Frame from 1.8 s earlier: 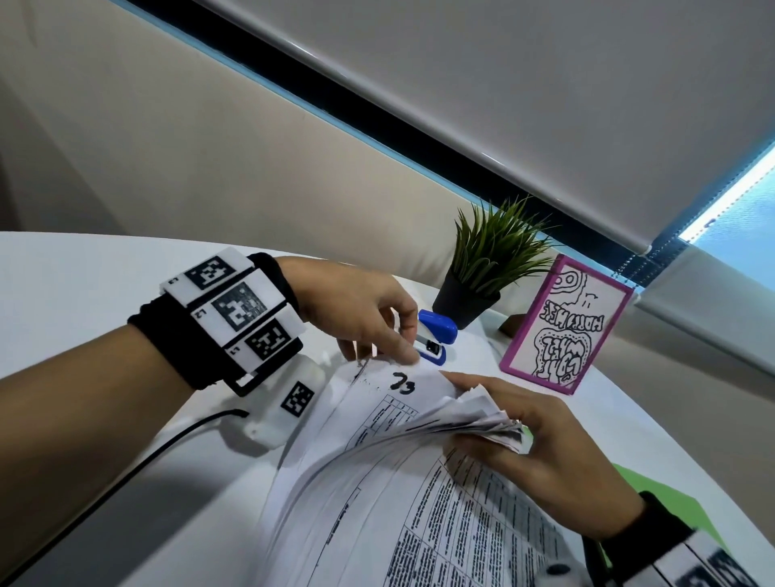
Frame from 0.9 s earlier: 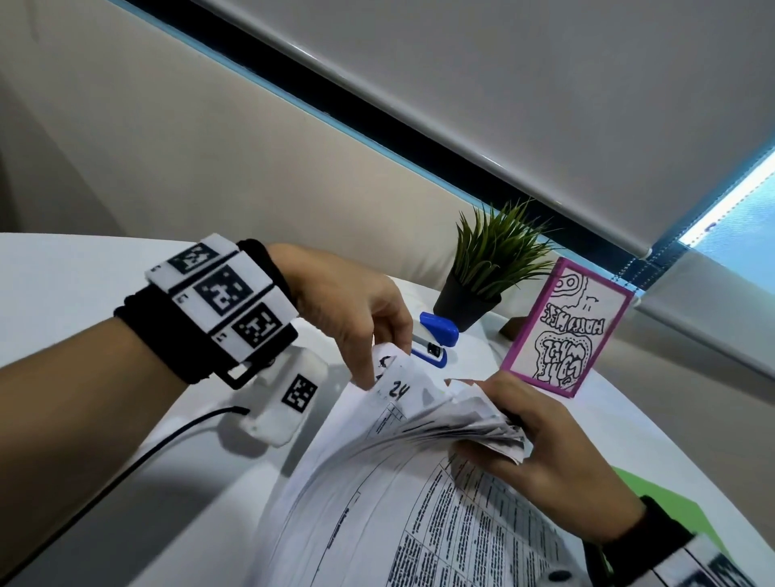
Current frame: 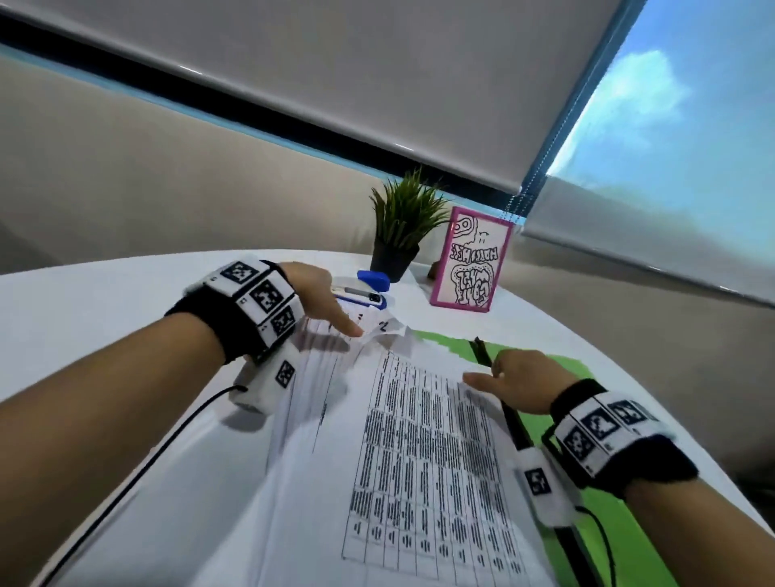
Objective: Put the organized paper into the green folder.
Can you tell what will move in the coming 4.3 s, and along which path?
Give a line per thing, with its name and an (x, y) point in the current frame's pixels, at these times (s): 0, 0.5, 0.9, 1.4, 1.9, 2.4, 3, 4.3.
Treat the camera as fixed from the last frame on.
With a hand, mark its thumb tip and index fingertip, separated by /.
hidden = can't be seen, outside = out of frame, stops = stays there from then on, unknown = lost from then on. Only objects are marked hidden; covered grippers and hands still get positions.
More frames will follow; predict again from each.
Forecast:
stack of printed papers: (412, 454) (383, 451) (386, 186) (422, 223) (382, 279) (384, 296) (387, 310) (416, 230)
left hand: (363, 332)/(323, 321) (339, 379)/(321, 373) (290, 157)/(290, 145) (258, 251)/(263, 220) (283, 222)/(275, 208) (296, 250)/(297, 244) (319, 271)/(309, 260) (375, 195)/(364, 192)
right hand: (465, 374)/(500, 390) (414, 383)/(445, 416) (549, 323)/(486, 320) (559, 262)/(567, 243) (496, 290)/(502, 273) (541, 242)/(535, 217) (425, 264)/(446, 215) (468, 254)/(468, 237)

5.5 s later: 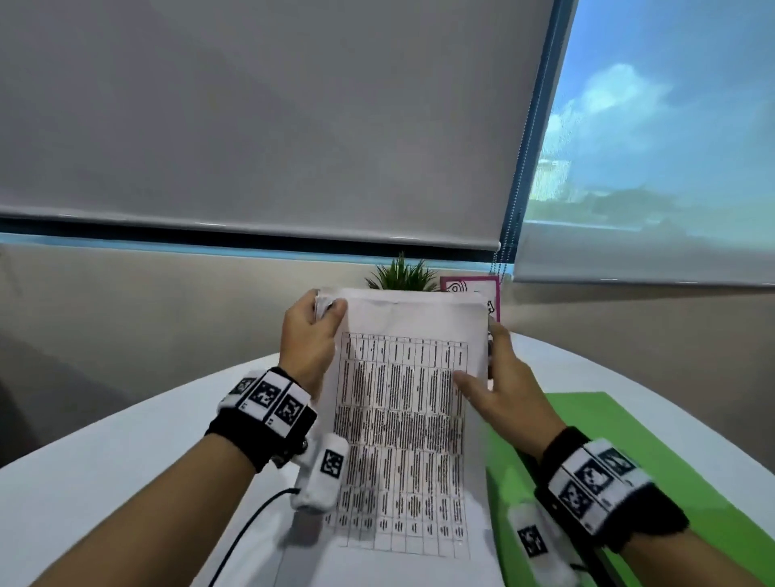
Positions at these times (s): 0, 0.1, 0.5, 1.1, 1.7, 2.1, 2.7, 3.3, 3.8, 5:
stack of printed papers: (400, 430) (396, 431) (388, 464) (382, 373) (419, 228) (381, 360) (370, 343) (373, 317) (378, 325) (404, 375)
left hand: (342, 297)/(342, 300) (342, 310)/(348, 316) (337, 357)/(341, 361) (306, 319)/(297, 303) (313, 318)/(312, 305) (322, 316)/(313, 289) (334, 312)/(325, 305) (321, 277)/(319, 279) (332, 335)/(332, 332) (330, 313)/(321, 314)
right hand: (452, 370)/(472, 322) (441, 352)/(468, 292) (392, 378)/(396, 354) (504, 367)/(511, 409) (437, 263)/(430, 285) (425, 314)/(433, 330) (398, 354)/(419, 347) (412, 314)/(421, 314) (403, 365)/(417, 358) (410, 262)/(444, 208)

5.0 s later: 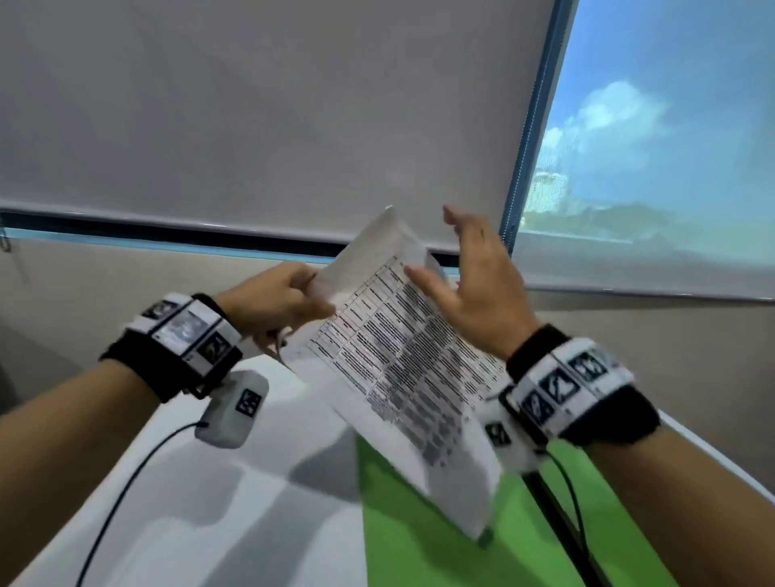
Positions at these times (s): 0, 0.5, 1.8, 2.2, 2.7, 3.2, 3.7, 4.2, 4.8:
stack of printed papers: (400, 369) (374, 473) (363, 488) (362, 487) (358, 485) (359, 482) (367, 480) (363, 468) (435, 466)
blue and white stapler: (370, 361) (370, 361) (375, 384) (362, 332) (351, 355) (365, 359) (354, 357) hidden hidden
left hand: (332, 310)/(323, 310) (344, 382)/(325, 385) (343, 399)/(333, 405) (340, 395)/(327, 397) (338, 394)/(324, 394) (341, 388)/(325, 386) (333, 406)/(337, 399) (333, 372)/(334, 370) (451, 311)/(454, 300)
right hand: (408, 263)/(440, 215) (421, 367)/(418, 380) (346, 384)/(363, 375) (356, 316)/(371, 322) (344, 337)/(362, 344) (367, 342)/(382, 349) (342, 343)/(358, 344) (376, 331)/(383, 348) (507, 382)/(525, 384)

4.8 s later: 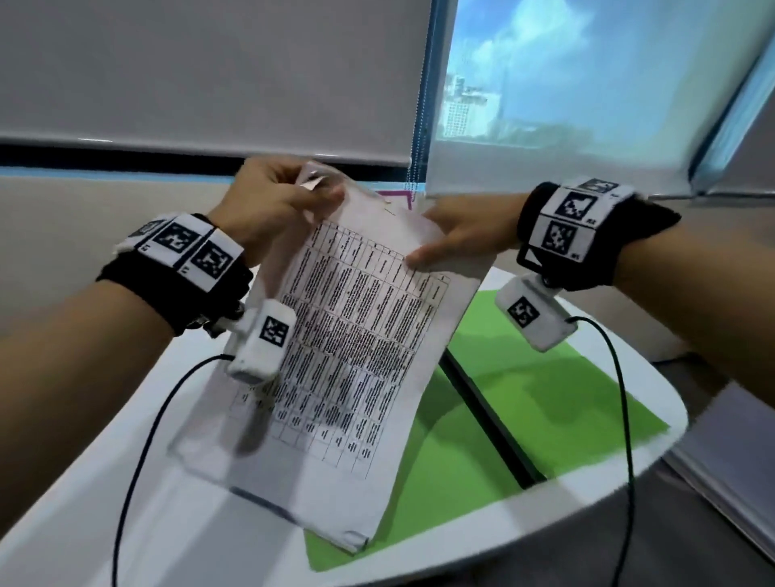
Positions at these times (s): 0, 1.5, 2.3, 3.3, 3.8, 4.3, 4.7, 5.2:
stack of printed papers: (339, 345) (481, 228) (460, 222) (476, 260) (477, 275) (482, 299) (465, 324) (459, 353)
green folder with black spine: (478, 405) (405, 384) (423, 336) (408, 363) (408, 351) (410, 352) (405, 349) (396, 354)
left hand: (339, 195)/(343, 185) (404, 352)/(372, 344) (423, 255)/(417, 270) (465, 388)/(462, 382) (466, 388)/(466, 371) (445, 377)/(436, 375) (433, 376)/(426, 374) (424, 379)/(420, 379)
right hand: (400, 261)/(419, 264) (543, 205)/(543, 212) (491, 239)/(500, 265) (478, 310)/(482, 328) (502, 333)/(529, 316) (515, 336)/(505, 335) (516, 323)/(532, 316) (434, 278)/(428, 283)

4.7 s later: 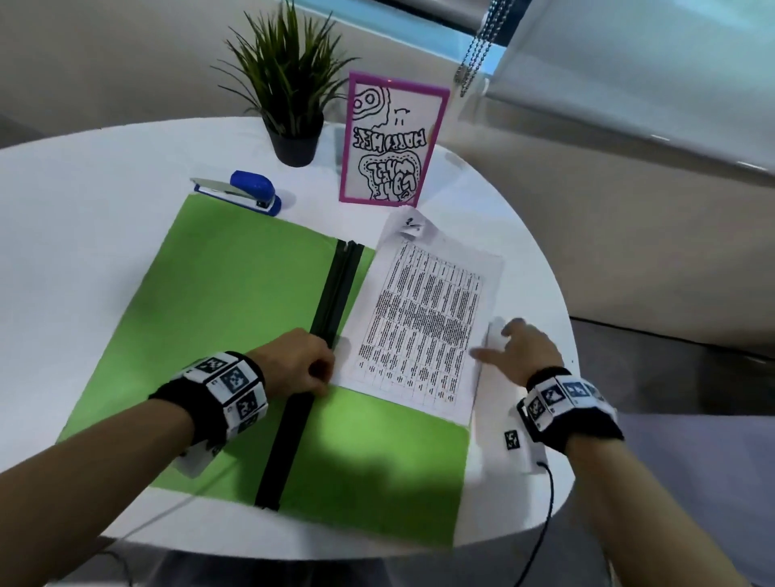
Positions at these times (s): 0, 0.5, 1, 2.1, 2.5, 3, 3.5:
stack of printed papers: (424, 317) (408, 333) (398, 357) (391, 340) (391, 340) hidden hidden
green folder with black spine: (305, 363) (294, 364) (294, 364) (272, 380) (56, 405) (266, 365) (280, 358)
left hand: (330, 391)/(328, 380) (320, 389)/(319, 384) (319, 389)/(314, 386) (117, 295)/(100, 309) outside/(43, 251) (250, 382)/(267, 299) (269, 364)/(272, 264)
right hand: (469, 354)/(502, 344) (427, 237)/(421, 235) (413, 280)/(407, 276) (428, 362)/(459, 372) (358, 333)/(375, 338) (379, 340)/(400, 347) (344, 342)/(352, 313)

